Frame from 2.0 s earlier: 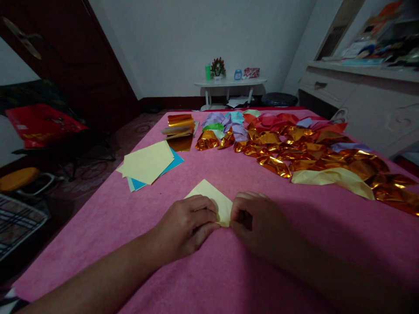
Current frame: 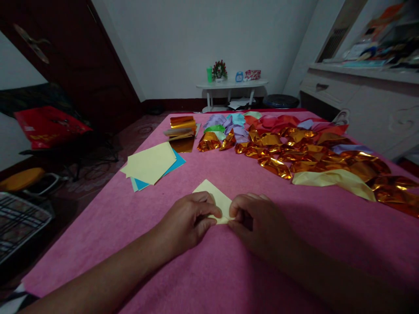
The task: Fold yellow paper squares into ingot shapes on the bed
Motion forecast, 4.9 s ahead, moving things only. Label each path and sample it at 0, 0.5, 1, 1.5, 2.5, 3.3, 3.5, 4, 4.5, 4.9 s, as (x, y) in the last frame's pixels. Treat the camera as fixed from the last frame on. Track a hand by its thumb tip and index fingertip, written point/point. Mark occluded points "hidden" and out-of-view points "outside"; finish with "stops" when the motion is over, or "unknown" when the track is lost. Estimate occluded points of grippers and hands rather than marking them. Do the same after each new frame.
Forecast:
yellow paper square: (219, 201) (223, 195) (223, 195) (223, 194) (222, 195) (222, 194) (222, 194) (226, 196) (237, 195) (241, 193)
left hand: (215, 220)/(224, 222) (223, 217)/(221, 218) (225, 229)/(229, 224) (224, 227)/(228, 224) (220, 229)/(230, 225) (224, 228)/(231, 225) (224, 229)/(230, 226) (228, 233)/(231, 226) (233, 217)/(225, 215) (233, 209)/(221, 214)
right hand: (237, 222)/(235, 221) (247, 218)/(233, 216) (241, 210)/(234, 213) (238, 207)/(240, 211) (235, 209)/(238, 212) (234, 207)/(238, 210) (238, 202)/(242, 204) (219, 176)/(228, 176) (237, 179)/(246, 185) (250, 180)/(254, 185)

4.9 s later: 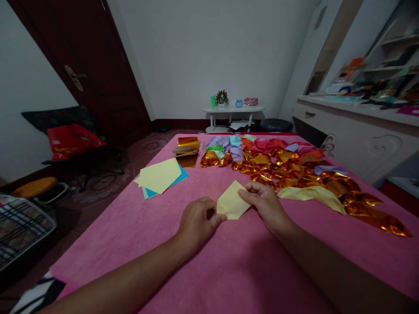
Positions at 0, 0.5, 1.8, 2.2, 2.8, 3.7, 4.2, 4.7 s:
yellow paper square: (233, 201) (237, 213) (247, 184) (219, 198) (210, 221) (227, 220) (224, 218) (223, 216)
left hand: (227, 216)/(217, 220) (226, 204)/(219, 212) (227, 189)/(227, 196) (208, 186)/(202, 193) (219, 200)/(228, 205) (215, 240)/(227, 235) (214, 241)/(223, 241) (209, 240)/(223, 237)
right hand: (239, 191)/(243, 196) (236, 190)/(237, 182) (230, 192)/(230, 202) (249, 185)/(242, 180) (228, 221)/(218, 224) (236, 235)/(233, 240) (234, 231)/(236, 235) (234, 228)/(236, 233)

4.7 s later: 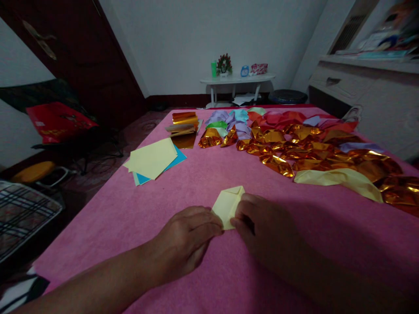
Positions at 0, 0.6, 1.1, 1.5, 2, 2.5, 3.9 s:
yellow paper square: (227, 207) (228, 206) (229, 205) (224, 197) (219, 192) (221, 189) (223, 188)
left hand: (209, 236)/(228, 234) (219, 237)/(231, 235) (210, 236)/(230, 234) (209, 228)/(225, 221) (211, 215)/(225, 210) (219, 204)/(222, 206) (219, 197)/(216, 198)
right hand: (240, 219)/(243, 226) (239, 217)/(247, 223) (239, 235)/(233, 237) (233, 213)/(235, 223) (241, 205)/(228, 210) (239, 206)/(229, 209) (229, 216)/(221, 208)

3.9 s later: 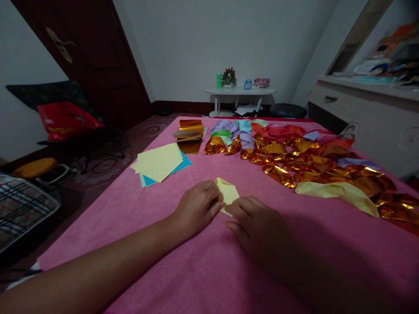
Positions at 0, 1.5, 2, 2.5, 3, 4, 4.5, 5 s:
yellow paper square: (228, 194) (227, 209) (226, 207) (225, 203) (223, 202) (222, 185) (226, 176) (227, 177)
left hand: (223, 203)/(220, 204) (213, 222)/(219, 216) (210, 216)/(219, 215) (213, 211)/(217, 211) (212, 200)/(207, 206) (216, 185)/(211, 185) (221, 179)/(221, 174) (223, 183)/(226, 173)
right hand: (233, 222)/(225, 214) (251, 216)/(244, 220) (247, 218)/(237, 214) (241, 211)/(240, 217) (240, 203)/(243, 211) (229, 180)/(232, 187) (235, 172)/(236, 179) (235, 173)/(236, 180)

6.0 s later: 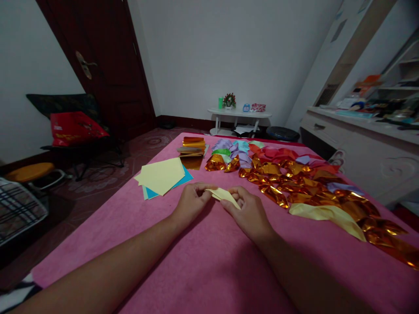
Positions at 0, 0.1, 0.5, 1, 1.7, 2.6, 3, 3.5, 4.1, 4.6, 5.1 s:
yellow paper square: (223, 195) (223, 195) (223, 197) (223, 198) (224, 201) (223, 200) (224, 200) (230, 190) (229, 177) stops
left hand: (211, 192)/(218, 188) (211, 194)/(218, 190) (216, 196)/(219, 194) (214, 194)/(209, 204) (219, 197)/(211, 212) (215, 190)/(209, 209) (217, 193)/(209, 210) (213, 185)/(214, 201) (207, 183)/(209, 180) (176, 194)/(177, 170) (164, 184)/(167, 181)
right hand: (225, 201)/(226, 194) (226, 200)/(226, 195) (230, 199)/(225, 196) (234, 196)/(229, 203) (233, 197)/(236, 207) (234, 195)/(236, 210) (237, 196)/(236, 210) (242, 189)/(241, 196) (218, 192)/(212, 189) (213, 200)/(209, 204) (213, 200)/(209, 205)

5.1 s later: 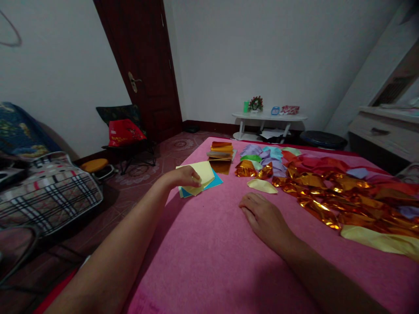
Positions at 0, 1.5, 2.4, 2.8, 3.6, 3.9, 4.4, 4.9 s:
yellow paper square: (200, 174) (283, 235) (265, 207) (268, 206) stops
left hand: (198, 186)/(200, 183) (271, 248)/(269, 243) (254, 200)/(252, 204) (251, 197)/(249, 204) (249, 197)/(251, 198) (247, 197)/(245, 202) stops
right hand: (246, 207)/(241, 211) (293, 246)/(293, 242) (274, 195)/(268, 199) (278, 198)/(276, 202) (283, 197)/(281, 198) stops

